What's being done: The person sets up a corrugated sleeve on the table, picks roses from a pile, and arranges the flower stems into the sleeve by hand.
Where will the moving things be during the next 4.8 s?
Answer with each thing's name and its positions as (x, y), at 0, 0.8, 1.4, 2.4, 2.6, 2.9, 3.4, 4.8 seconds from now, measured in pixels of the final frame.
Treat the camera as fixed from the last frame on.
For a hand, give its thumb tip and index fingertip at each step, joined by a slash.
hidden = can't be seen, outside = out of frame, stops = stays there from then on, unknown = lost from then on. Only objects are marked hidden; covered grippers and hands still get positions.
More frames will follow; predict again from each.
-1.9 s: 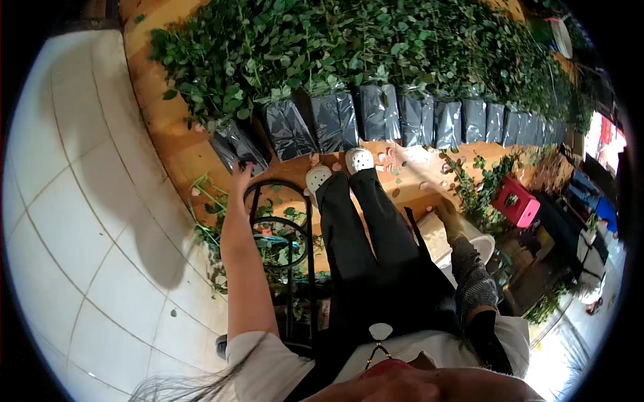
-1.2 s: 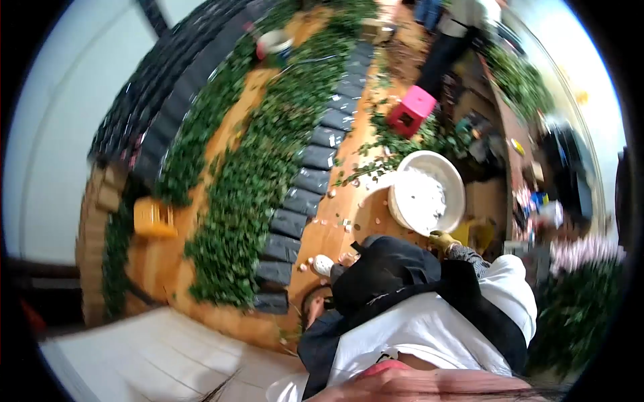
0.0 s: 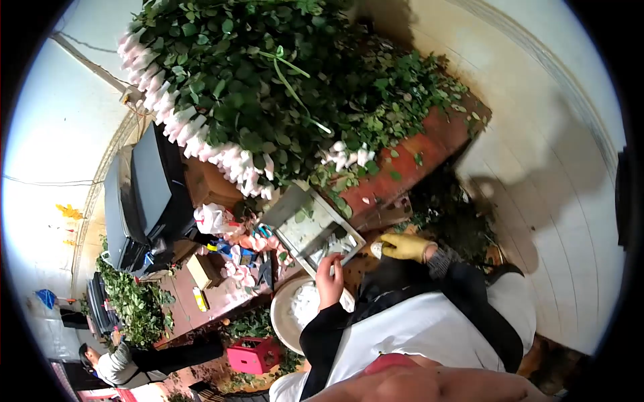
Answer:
black corrugated sheet: (119, 206) (119, 206) (119, 221) (212, 215) (240, 273) (287, 218) (294, 232) (311, 223)
left hand: (337, 260)/(338, 256) (196, 269)/(198, 269) (128, 250)/(125, 247) (125, 264)/(138, 243) (152, 246)/(143, 235) (256, 224)/(243, 204) (292, 236)/(290, 229) (210, 265)/(206, 262)
right hand: (383, 251)/(378, 241) (286, 246)/(275, 235) (282, 239)/(270, 227) (235, 228)/(217, 230) (281, 222)/(258, 232) (271, 191)/(255, 197) (290, 231)/(278, 229) (324, 227)/(298, 214)

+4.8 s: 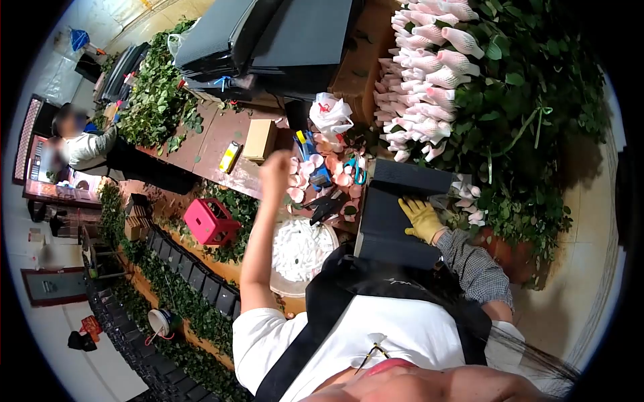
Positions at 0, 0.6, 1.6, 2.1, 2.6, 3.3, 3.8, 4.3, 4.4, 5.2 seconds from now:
black corrugated sheet: (401, 216) (400, 222) (395, 216) (430, 227) stops
small brown cardboard piece: (258, 139) (272, 139) (387, 201) (382, 201) (381, 208) (385, 209) (388, 210) (387, 208) (387, 207) (392, 203)
pink rose with leafy stem: hidden hidden hidden hidden hidden hidden outside (520, 54) (519, 98) (425, 229)
short pink rose with leafy stem: hidden hidden hidden hidden (539, 23) (504, 178) stops
left hand: (290, 158)/(289, 152) (288, 156)/(262, 138) (387, 216)/(384, 218) (381, 220)/(380, 211) (381, 216)/(375, 212) (384, 221)/(381, 215) (388, 221)/(385, 215) (387, 219)/(384, 213) (387, 219)/(384, 212) (388, 214)/(390, 216)
right hand: (407, 231)/(402, 200) (407, 233)/(403, 200) (394, 211)/(392, 200) (431, 258)/(418, 236) (556, 52)/(559, 46) (577, 149)/(584, 136) (546, 25)/(545, 5) (547, 55)/(545, 52) (545, 79)/(544, 75) (428, 233)/(427, 230)

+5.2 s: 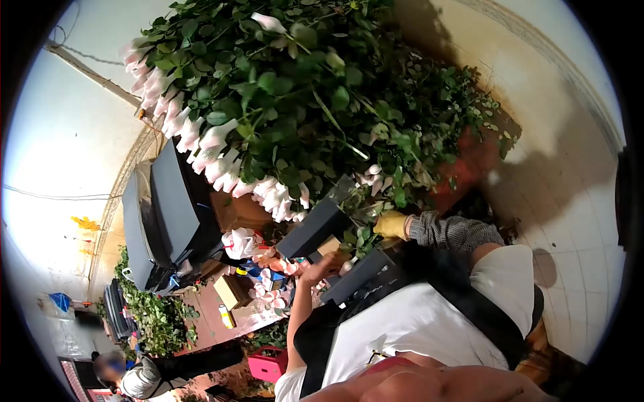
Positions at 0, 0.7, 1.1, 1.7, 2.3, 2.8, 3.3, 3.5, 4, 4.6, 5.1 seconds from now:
pink rose with leafy stem: (302, 45) (334, 115) (346, 229) (344, 232) hidden hidden hidden hidden hidden hidden hidden
pink rose with leafy stem: hidden hidden hidden hidden (342, 230) (359, 226) (360, 231) (360, 231) hidden hidden hidden
right hand: (381, 233)/(379, 232) (407, 144)/(395, 135) (414, 201)/(409, 201) (396, 193)/(379, 183) (380, 188)/(378, 191) (398, 213)/(397, 213) (388, 171)/(382, 160) (390, 138)/(390, 129) (381, 144)/(377, 137) (388, 154)/(379, 141) (353, 139)/(351, 130)

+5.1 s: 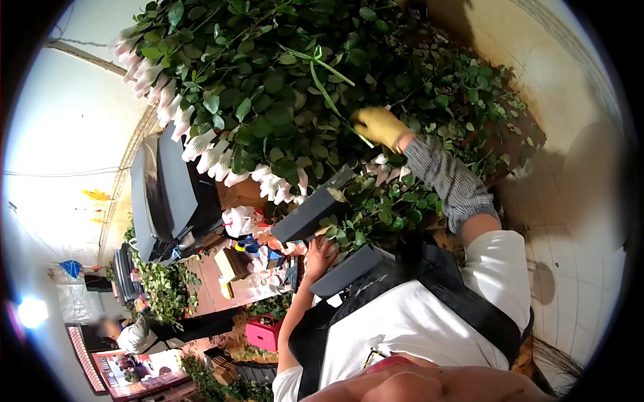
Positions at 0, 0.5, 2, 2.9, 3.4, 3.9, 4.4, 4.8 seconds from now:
pink rose with leafy stem: hidden hidden hidden (166, 99) (340, 233) (353, 229) stops
small bunch of netted roses: (386, 170) (386, 170) (386, 170) (386, 170) (386, 170) (386, 170) (386, 170) (385, 157)
right hand: (358, 127)/(357, 118) (368, 108)/(362, 101) (408, 158)/(404, 143) (196, 40)/(183, 41) (364, 206)/(358, 209) (367, 219)/(359, 206) (416, 144)/(422, 144) (412, 144)/(414, 127)

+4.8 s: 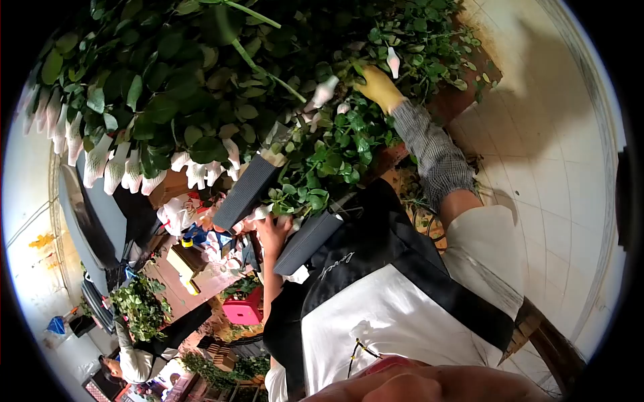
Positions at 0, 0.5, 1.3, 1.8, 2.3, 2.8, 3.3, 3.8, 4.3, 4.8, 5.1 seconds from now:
short pink rose with leafy stem: (393, 63) (393, 63) (335, 22) (370, 44) stops
small bunch of netted roses: (324, 103) (328, 113) (289, 77) (302, 90) (315, 104) (313, 98) (320, 105) stops
white foam bud net: hidden hidden hidden hidden hidden hidden hidden (287, 231) (286, 229) (271, 240) hidden
left hand: (289, 219)/(272, 210) (289, 218)/(271, 207) (290, 218)/(272, 207) (289, 219)/(271, 207) (290, 219)/(272, 208) (290, 220)/(273, 209) (290, 218)/(273, 209) (277, 231)/(261, 221) (288, 231)/(287, 233) (271, 231)/(269, 235) (284, 216)/(284, 224)
right hand: (356, 85)/(356, 65) (397, 80)/(397, 76) (335, 30)/(345, 25) (353, 66)/(332, 56) (360, 93)/(357, 70) (348, 65)/(352, 60) (371, 156)/(375, 134) (336, 155)/(327, 133) (304, 220)/(307, 213) (292, 212)/(293, 201) (294, 213)/(297, 201)

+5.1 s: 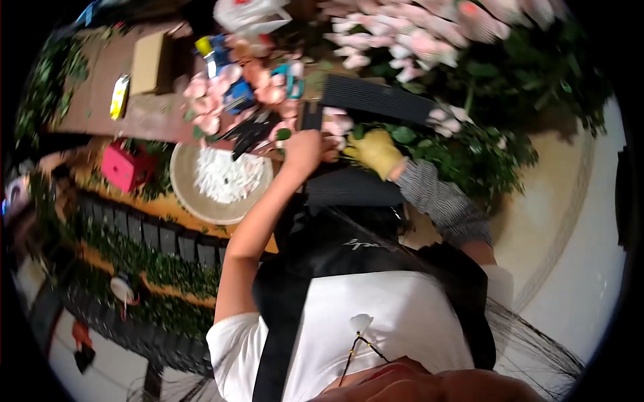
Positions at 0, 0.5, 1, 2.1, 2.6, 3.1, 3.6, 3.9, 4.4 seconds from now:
white foam bud net: (333, 143) (333, 143) (333, 143) (329, 140) (319, 131) (314, 150) (322, 151) stops
left hand: (333, 142)/(317, 145) (323, 148)/(319, 145) (285, 121)/(276, 125) (324, 135)/(308, 133) (308, 138)/(304, 137) (323, 126)/(308, 121) (324, 123)/(321, 127) (258, 142)/(253, 160) (323, 115)/(317, 117)
right hand: (347, 152)/(357, 145) (360, 151)/(355, 144) (357, 151)/(356, 144) (353, 138)/(363, 135) (357, 134)/(364, 137) (359, 126)/(366, 129) stops

